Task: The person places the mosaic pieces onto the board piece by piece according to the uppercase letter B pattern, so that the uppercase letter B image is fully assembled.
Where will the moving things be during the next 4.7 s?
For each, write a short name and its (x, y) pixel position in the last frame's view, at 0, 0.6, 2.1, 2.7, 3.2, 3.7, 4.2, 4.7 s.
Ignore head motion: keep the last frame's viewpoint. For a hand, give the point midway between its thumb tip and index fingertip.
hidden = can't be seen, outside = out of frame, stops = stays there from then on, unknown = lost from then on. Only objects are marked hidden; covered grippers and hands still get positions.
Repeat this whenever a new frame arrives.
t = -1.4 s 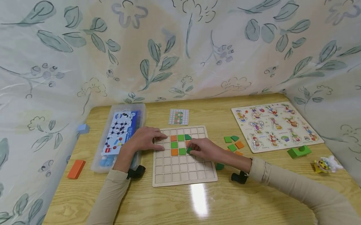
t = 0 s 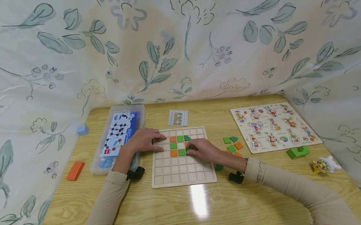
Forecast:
green square tile: (227, 140) (227, 140) (227, 140) (226, 140) (226, 141) (201, 148) (174, 160) (175, 162)
right hand: (187, 152) (190, 155) (232, 140) (228, 144) (228, 145) (202, 151) (175, 164) (176, 166)

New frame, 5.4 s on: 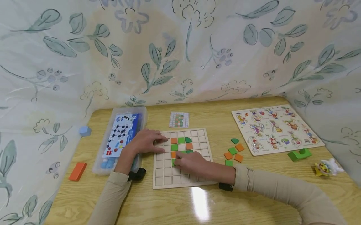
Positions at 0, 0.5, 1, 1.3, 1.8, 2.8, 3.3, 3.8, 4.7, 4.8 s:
right hand: (178, 167) (178, 165) (206, 159) (224, 151) (229, 158) (230, 161) (231, 158) (228, 163) stops

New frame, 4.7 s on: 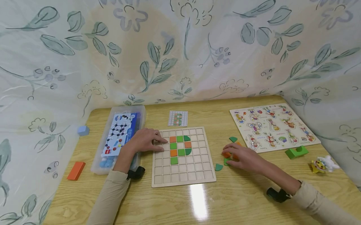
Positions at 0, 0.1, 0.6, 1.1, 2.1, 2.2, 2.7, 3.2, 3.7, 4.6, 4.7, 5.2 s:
orange square tile: (227, 154) (227, 154) (226, 153) (199, 165) (186, 158) (184, 158) stops
right hand: (226, 159) (227, 159) (228, 158) (201, 167) (186, 161) (184, 161) (182, 162) (186, 163) (232, 145) (235, 141) stops

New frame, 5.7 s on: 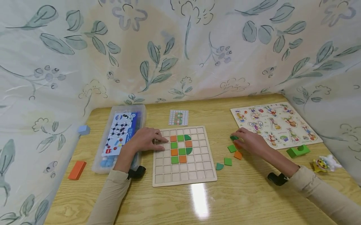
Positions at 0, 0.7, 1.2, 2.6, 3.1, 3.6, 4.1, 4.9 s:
dark green quarter-circle tile: (234, 138) (234, 138) (233, 138) (189, 157) stops
right hand: (235, 140) (235, 140) (234, 140) (190, 160) (191, 162) (207, 157) (225, 162) (228, 164)

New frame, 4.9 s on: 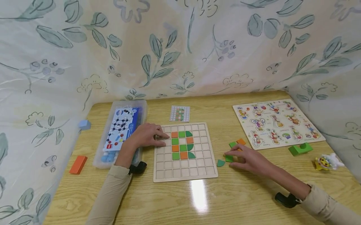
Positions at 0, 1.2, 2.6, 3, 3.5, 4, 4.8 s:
green square tile: (229, 158) (229, 159) (209, 163) (192, 164) stops
right hand: (229, 161) (229, 161) (210, 165) (193, 167) (193, 168) (214, 151) (241, 144)

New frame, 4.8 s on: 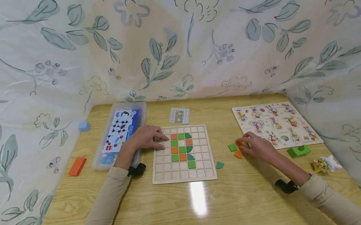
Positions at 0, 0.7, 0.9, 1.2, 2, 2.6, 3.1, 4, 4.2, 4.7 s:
orange square tile: (240, 144) (240, 144) (240, 144) (240, 144) (200, 156) (177, 167) stops
right hand: (240, 146) (240, 147) (240, 147) (239, 147) (200, 157) (177, 169) (177, 170) (184, 167) (205, 154) (228, 146)

